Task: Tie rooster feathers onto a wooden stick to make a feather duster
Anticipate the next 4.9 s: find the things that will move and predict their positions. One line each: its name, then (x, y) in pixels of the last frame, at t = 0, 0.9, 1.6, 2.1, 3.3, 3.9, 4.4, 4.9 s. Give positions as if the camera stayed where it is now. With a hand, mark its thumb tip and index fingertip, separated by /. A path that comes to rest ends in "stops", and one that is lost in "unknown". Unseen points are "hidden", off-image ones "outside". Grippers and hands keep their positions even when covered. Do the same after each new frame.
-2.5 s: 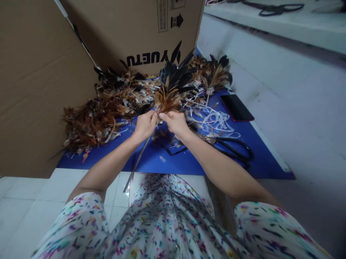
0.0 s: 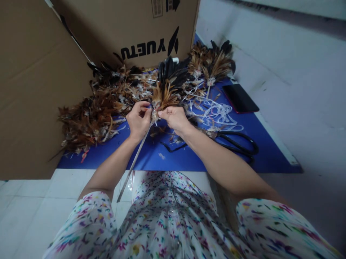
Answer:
feather duster on wooden stick: (156, 109) (158, 112) (158, 118) (160, 119) (163, 121) stops
left hand: (150, 109)/(149, 105) (155, 111)/(152, 112) (159, 117)/(156, 116) (160, 119)/(157, 116) (162, 120)/(159, 118) (163, 121)/(162, 120) (166, 120)/(160, 123) (164, 121)/(162, 121)
right hand: (154, 110)/(163, 117) (155, 116)/(165, 119) (162, 117)/(159, 119) (163, 119)/(161, 121) (164, 117)/(163, 119) (165, 117)/(162, 120) (162, 119)/(160, 120) (166, 117)/(162, 117)

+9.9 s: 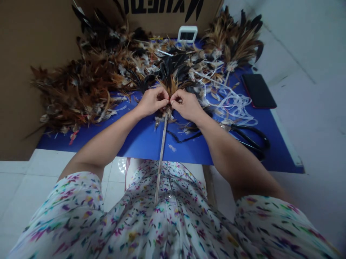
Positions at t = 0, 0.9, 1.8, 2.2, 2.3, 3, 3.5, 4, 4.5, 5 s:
left hand: (168, 102)/(167, 101) (168, 103)/(167, 100) (166, 106)/(168, 103) (164, 105)/(168, 104) (164, 104)/(168, 104) (163, 104)/(165, 106) stops

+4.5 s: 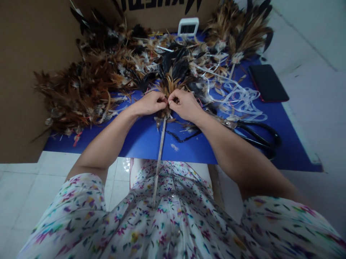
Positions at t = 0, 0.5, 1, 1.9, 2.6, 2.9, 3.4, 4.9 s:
left hand: (164, 105)/(166, 107) (163, 104)/(166, 105) (161, 104)/(166, 104) (159, 105)/(163, 104) (159, 106)/(162, 104) (158, 105)/(162, 102) (164, 106)/(160, 110) (168, 100)/(162, 100)

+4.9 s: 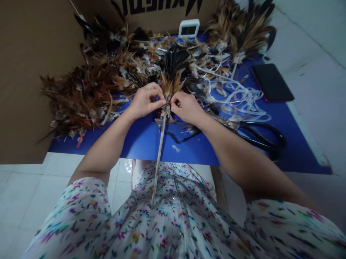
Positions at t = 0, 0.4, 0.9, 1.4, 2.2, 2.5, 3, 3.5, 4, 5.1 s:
feather duster on wooden stick: (167, 106) (167, 106) (168, 107) (169, 108) (169, 108) (169, 108) (169, 108) (169, 108) (169, 107) (173, 111)
left hand: (169, 102)/(163, 102) (172, 102)/(166, 105) (175, 100)/(166, 102) (174, 100)/(166, 102) (170, 105)/(166, 101) (171, 105)/(165, 101) (170, 107)/(165, 101) (172, 106)/(165, 101) (166, 101)/(163, 96) (114, 127)/(112, 126)
right hand: (173, 105)/(172, 106) (173, 105)/(172, 106) (171, 105)/(171, 106) (172, 104)/(170, 106) (172, 104)/(171, 105) (172, 105)/(171, 106) (170, 106)/(169, 106) (167, 104)/(168, 104) (169, 99)/(170, 99) (170, 124)/(171, 117)

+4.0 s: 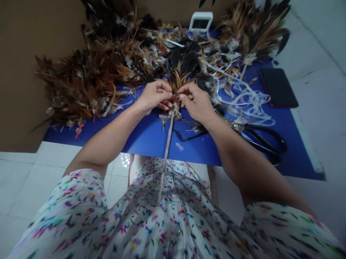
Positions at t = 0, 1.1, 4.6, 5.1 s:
left hand: (173, 96)/(170, 91) (118, 120)/(116, 118) unknown
right hand: (177, 94)/(177, 95) (175, 121)/(177, 114) unknown

